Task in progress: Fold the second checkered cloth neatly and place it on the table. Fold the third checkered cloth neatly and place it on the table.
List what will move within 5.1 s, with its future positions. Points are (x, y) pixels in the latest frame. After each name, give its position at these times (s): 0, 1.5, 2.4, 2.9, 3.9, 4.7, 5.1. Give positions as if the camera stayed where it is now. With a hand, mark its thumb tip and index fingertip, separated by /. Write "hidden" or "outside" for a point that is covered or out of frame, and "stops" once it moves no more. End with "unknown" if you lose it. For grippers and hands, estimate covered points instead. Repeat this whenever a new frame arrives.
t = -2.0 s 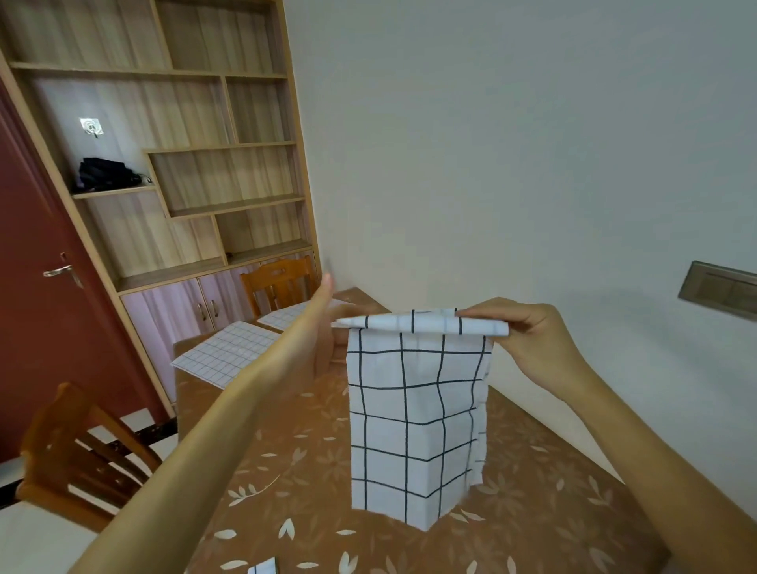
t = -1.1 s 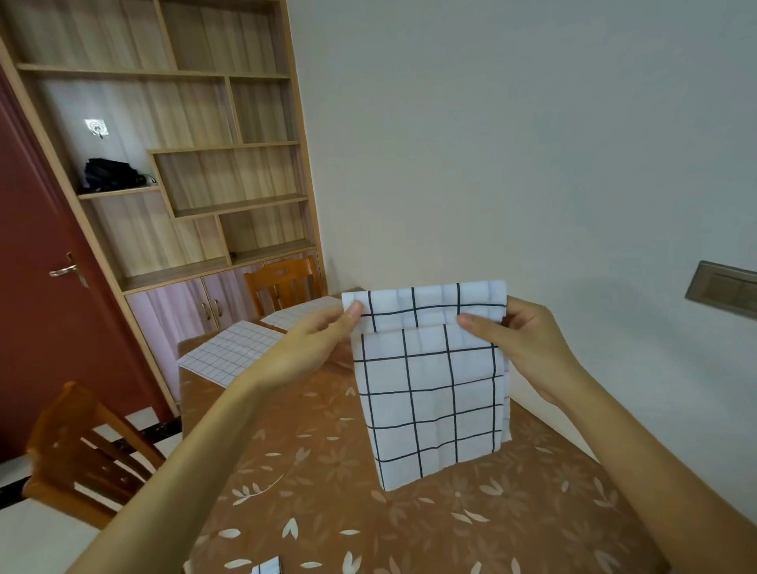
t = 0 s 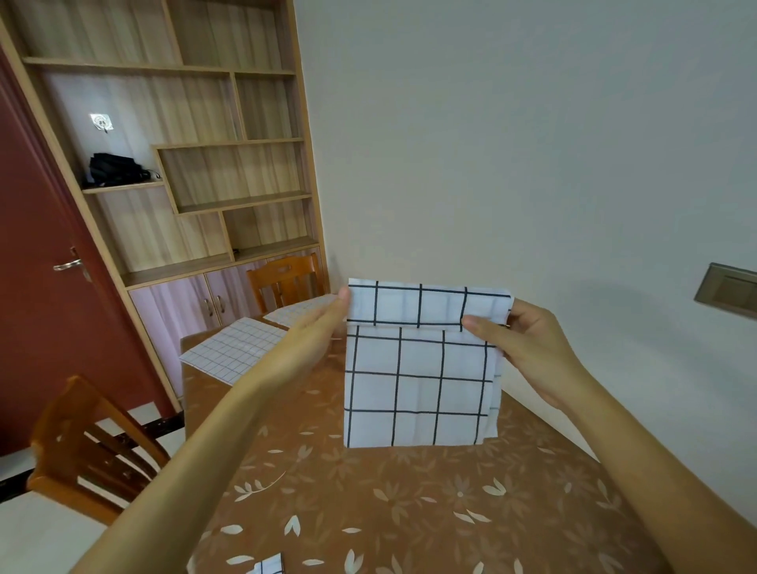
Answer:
white checkered cloth: (423, 362) (440, 355) (464, 450) (496, 539) outside outside outside
left hand: (355, 287)/(369, 300) (375, 341)/(388, 322) (444, 440)/(422, 440) (472, 536)/(463, 526) outside outside outside
right hand: (468, 321)/(464, 307) (496, 346)/(474, 335) (502, 428)/(498, 416) (518, 501)/(515, 502) (536, 566)/(527, 536) (535, 554)/(534, 539) outside

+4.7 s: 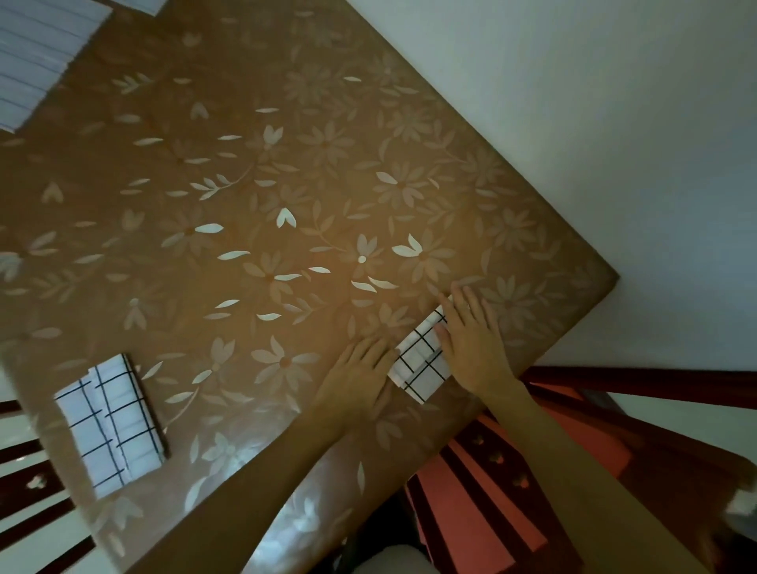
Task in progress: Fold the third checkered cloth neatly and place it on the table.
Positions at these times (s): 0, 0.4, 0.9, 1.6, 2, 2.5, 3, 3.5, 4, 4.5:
white checkered cloth: (423, 357) (448, 329) (448, 329) hidden hidden hidden hidden hidden hidden hidden
white checkered cloth: (36, 50) (36, 50) (36, 50) (36, 50) (36, 50) (36, 50) (36, 50) (36, 50) (36, 50) (30, 65)
left hand: (389, 384)/(392, 358) (288, 430)/(288, 418) outside outside outside outside outside outside outside outside
right hand: (440, 325)/(444, 302) (376, 382)/(376, 361) outside outside outside outside outside outside outside outside

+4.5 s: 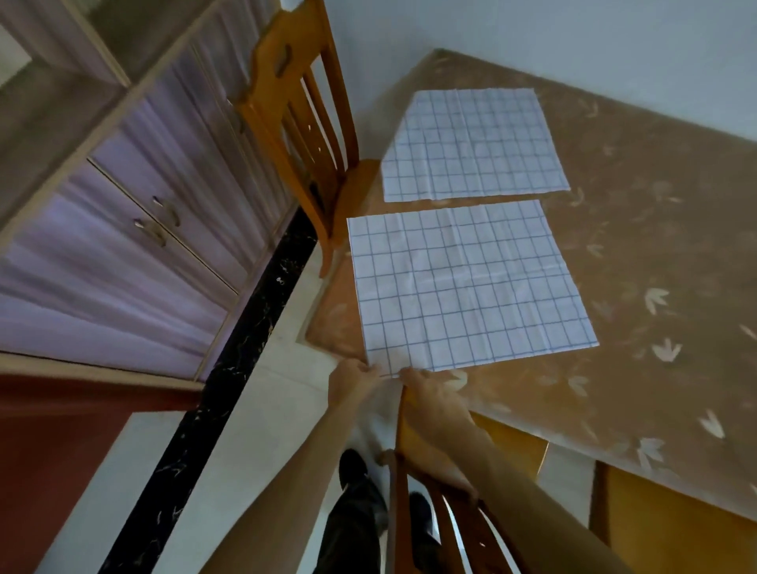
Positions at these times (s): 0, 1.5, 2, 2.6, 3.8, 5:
white checkered cloth: (464, 284) (467, 340) (453, 348) (528, 273) (635, 275) (623, 310)
left hand: (379, 365)/(377, 381) (404, 385)/(403, 371) (488, 375)/(537, 366) unknown
right hand: (414, 399)/(401, 372) (487, 442)/(463, 422) (704, 283)/outside outside unknown

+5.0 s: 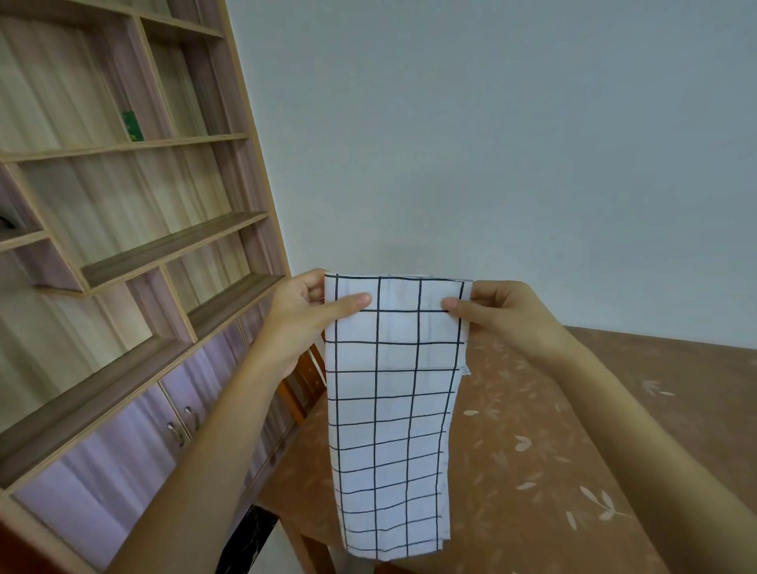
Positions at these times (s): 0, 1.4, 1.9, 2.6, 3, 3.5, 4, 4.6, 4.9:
white checkered cloth: (393, 408) (404, 413) (415, 394) (407, 404) (400, 400) (396, 396) (414, 397) (455, 403) (466, 399)
left hand: (366, 299)/(357, 279) (316, 311)/(335, 307) (353, 299)/(360, 288) (347, 316)/(359, 278) (340, 305)/(363, 310) (357, 307)/(359, 292) (347, 299)/(349, 272) (360, 299)/(393, 302) (395, 341)/(398, 297)
right hand: (450, 304)/(463, 323) (466, 298)/(451, 297) (466, 288)/(460, 295) (494, 300)/(473, 306) (496, 305)/(472, 315) (487, 281)/(455, 287) (458, 318)/(450, 307) (477, 299)/(463, 291) (487, 298)/(473, 289)

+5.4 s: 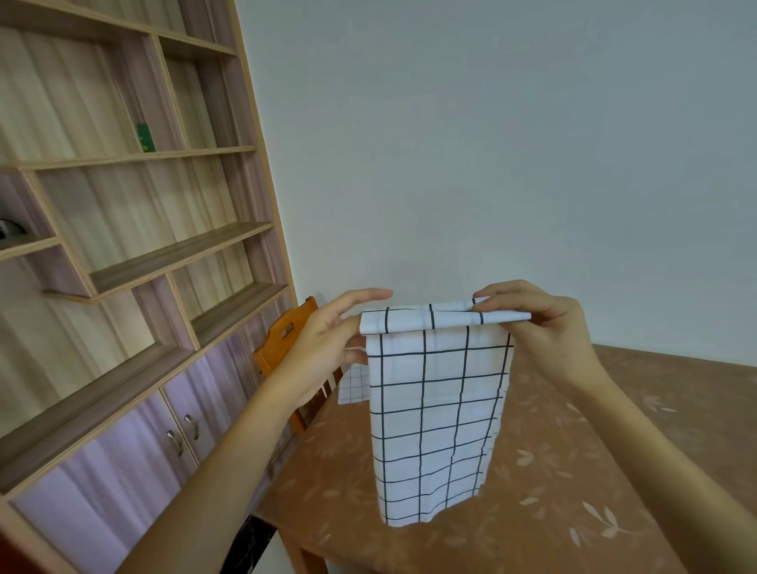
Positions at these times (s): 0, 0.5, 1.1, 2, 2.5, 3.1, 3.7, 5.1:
white checkered cloth: (435, 405) (427, 405) (432, 397) (420, 388) (446, 399) (447, 392) (431, 397) (411, 384)
left hand: (370, 316)/(393, 300) (378, 321)/(382, 306) (379, 337)/(388, 319) (372, 326)/(369, 296) (349, 300)/(389, 323) (380, 349)/(389, 321) (375, 331)/(382, 310) (361, 321)/(363, 304)
right hand: (494, 316)/(478, 307) (500, 311)/(479, 276) (467, 329)/(463, 313) (476, 316)/(454, 321) (473, 325)/(463, 308) (491, 333)/(472, 324) (472, 336)/(464, 320) (463, 366)/(465, 315)

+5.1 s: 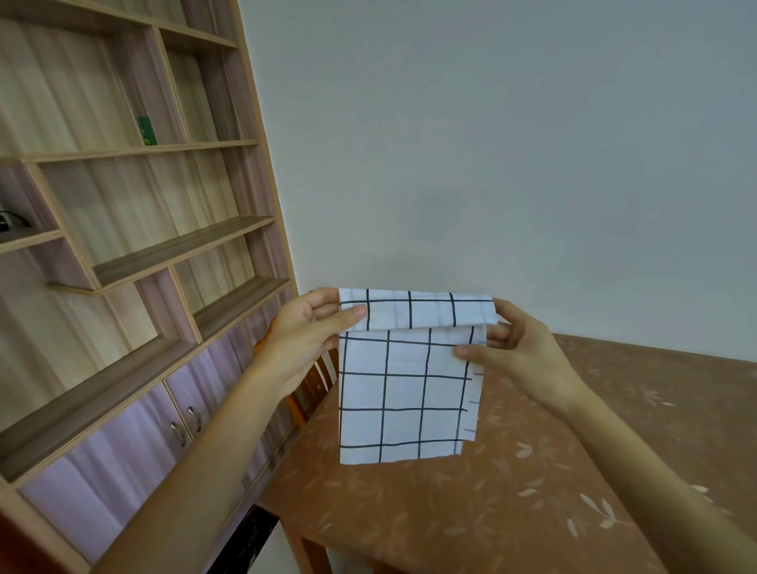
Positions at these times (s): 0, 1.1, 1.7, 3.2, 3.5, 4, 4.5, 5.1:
white checkered cloth: (410, 374) (421, 374) (442, 378) (426, 367) (423, 357) (426, 427) (438, 479) (407, 502)
left hand: (361, 312)/(363, 295) (361, 309)/(368, 303) (353, 301)/(383, 324) (367, 327)/(382, 326) (371, 343)/(374, 321) (402, 433)/(400, 412) (419, 499)/(418, 488) (431, 528)/(425, 532)
right hand: (462, 357)/(464, 307) (501, 298)/(466, 310) (483, 320)/(471, 311) (478, 345)/(462, 336) (495, 320)/(465, 323) (455, 403)/(452, 385) (444, 432)/(478, 441) (425, 497)/(443, 509)

